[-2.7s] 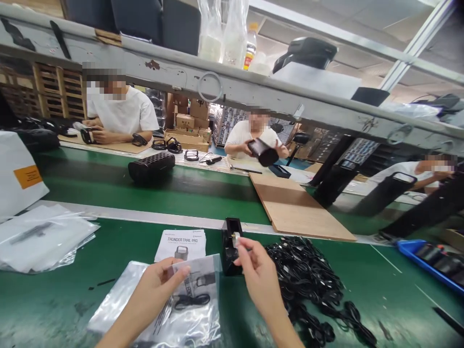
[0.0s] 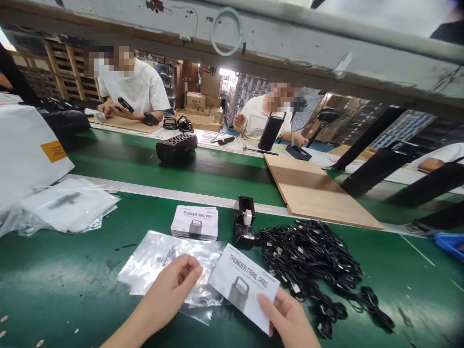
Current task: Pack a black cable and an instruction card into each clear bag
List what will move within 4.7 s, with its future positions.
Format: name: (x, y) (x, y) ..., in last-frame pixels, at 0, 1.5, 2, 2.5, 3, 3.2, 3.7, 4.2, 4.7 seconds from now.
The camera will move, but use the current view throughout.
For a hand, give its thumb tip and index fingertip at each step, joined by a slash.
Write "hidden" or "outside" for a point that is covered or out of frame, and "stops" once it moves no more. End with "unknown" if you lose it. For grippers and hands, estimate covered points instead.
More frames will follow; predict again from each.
clear plastic bag: (174, 268) (167, 265) (179, 265) (184, 260) (178, 265) (175, 268) (171, 277) (173, 285) (170, 275)
white instruction card: (244, 285) (220, 296) (207, 279) (189, 264) (181, 268) (178, 270) (172, 275) (174, 285) (179, 271)
coiled black cable: hidden hidden hidden hidden (280, 271) (279, 260) (227, 270) (211, 277) (218, 283)
left hand: (200, 266)/(199, 277) (200, 281)/(197, 276) (199, 277)/(196, 281) unknown
right hand: (255, 290)/(248, 283) (229, 300)/(226, 296) (217, 286)/(223, 293) (203, 286)/(204, 285) (279, 268)/(279, 264) (270, 265)/(268, 264) (226, 270)/(224, 275) (196, 281)/(198, 286) (209, 285)/(214, 292)

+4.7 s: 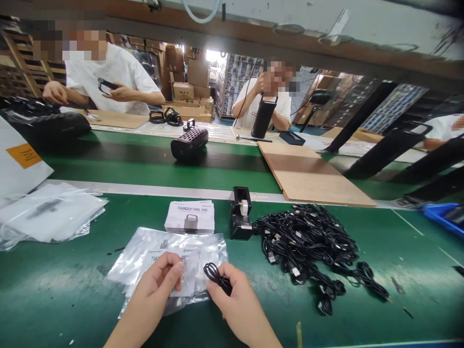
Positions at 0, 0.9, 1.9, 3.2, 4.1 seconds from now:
clear plastic bag: (163, 278) (174, 274) (210, 269) (200, 259) (199, 257)
white instruction card: (174, 272) (174, 274) (190, 282) (186, 262) (193, 255)
coiled black cable: (218, 278) (187, 278) (176, 290) (184, 269) (192, 271)
left hand: (184, 263)/(184, 275) (184, 252)/(187, 263) (179, 243)/(178, 244) (178, 239)/(183, 240) (193, 244)/(193, 248)
right hand: (208, 281)/(215, 287) (191, 255)/(188, 269) (209, 322)/(222, 286) (211, 242)/(210, 246) (247, 217)/(248, 228)

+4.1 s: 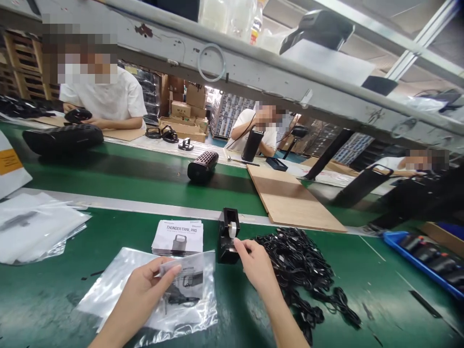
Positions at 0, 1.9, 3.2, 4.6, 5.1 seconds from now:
clear plastic bag: (183, 283) (24, 227) stops
clear plastic bag: (123, 285) (123, 285) (142, 289) (158, 287) (164, 288)
white instruction card: (179, 236) (177, 239) (221, 305) (169, 286) (173, 289)
coiled black cable: hidden hidden hidden (274, 272) (290, 280)
right hand: (236, 240)/(236, 251) (188, 252)/(182, 245) (235, 305)/(228, 297) (277, 276)/(272, 267) (296, 272)/(294, 273)

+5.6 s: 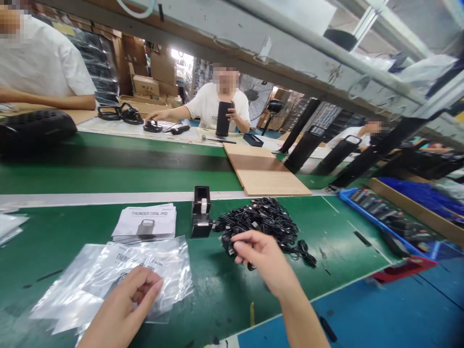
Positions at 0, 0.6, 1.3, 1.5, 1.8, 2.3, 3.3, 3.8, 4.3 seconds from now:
clear plastic bag: (134, 276) (118, 280) (114, 281) (117, 287) (111, 295) (75, 313) (145, 288) (143, 286) (144, 279)
white instruction card: (134, 276) (117, 279) (120, 279) (122, 288) (119, 297) (67, 317) (147, 281) (141, 282) (142, 275)
coiled black cable: (232, 246) (148, 291) (162, 281) (155, 276) (123, 275) (85, 322) (146, 297) (137, 292) (144, 285)
left hand: (162, 284)/(158, 295) (145, 267)/(145, 278) (148, 280)/(152, 289) (145, 284)/(149, 290) (114, 270)/(123, 280) (32, 334)/(118, 220) (144, 264)/(147, 267) (121, 267)/(129, 269) (138, 259)/(135, 275)
right hand: (234, 245)/(232, 242) (125, 314)/(134, 301) (163, 294)/(158, 288) (161, 279)/(151, 291) (132, 264)/(121, 286) (67, 337)/(64, 344) (178, 255)/(178, 248) (174, 258)/(159, 263) (202, 225)/(196, 217)

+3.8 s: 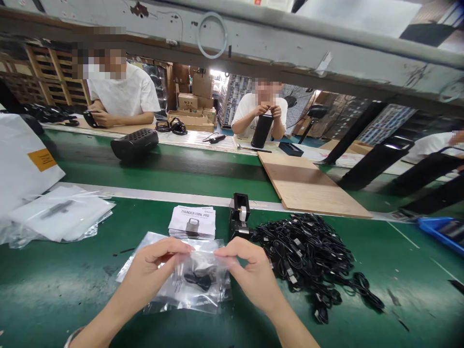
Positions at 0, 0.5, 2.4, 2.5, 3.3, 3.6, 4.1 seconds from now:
clear plastic bag: (199, 276) (195, 268) (85, 215) stops
clear plastic bag: (141, 261) (141, 261) (177, 269) (180, 269) (184, 271) stops
white instruction card: (193, 220) (193, 220) (193, 220) (193, 220) (193, 220) (192, 221) (203, 279)
left hand: (184, 254)/(189, 257) (194, 250)/(190, 264) (186, 289)/(186, 295) (209, 285)/(206, 283) (162, 240)/(180, 242) (180, 252)/(180, 242) (188, 263)/(194, 261)
right hand: (225, 257)/(214, 258) (248, 230)/(241, 223) (220, 285)/(211, 281) (235, 285)/(227, 287) (202, 243)/(197, 242) (208, 230)/(203, 230) (224, 272)/(221, 258)

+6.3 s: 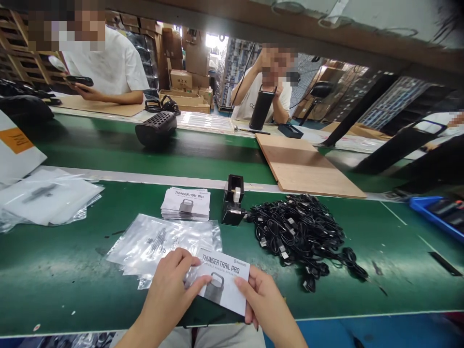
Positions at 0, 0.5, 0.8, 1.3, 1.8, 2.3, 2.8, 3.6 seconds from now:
clear plastic bag: (170, 251) (170, 251) (169, 245) (173, 246) (170, 245) (152, 259) (153, 286) (190, 241)
white instruction card: (220, 280) (182, 253) (169, 244) (174, 246) (173, 243) (155, 255) (161, 277) (189, 239)
coiled black cable: hidden hidden hidden (239, 248) (199, 256) (152, 260) (159, 301) (187, 244)
left hand: (202, 271)/(200, 266) (201, 264)/(200, 268) (195, 255)/(190, 258) (197, 255)/(195, 262) (187, 255)/(188, 263) (153, 221)/(155, 233) (149, 265)/(181, 230) (166, 227)/(171, 232)
right hand: (234, 276)/(228, 274) (202, 264)/(203, 265) (249, 233)/(253, 238) (240, 249)/(237, 251) (206, 258)/(198, 251) (150, 251)/(157, 244) (147, 300)/(153, 289) (219, 235)/(200, 237)

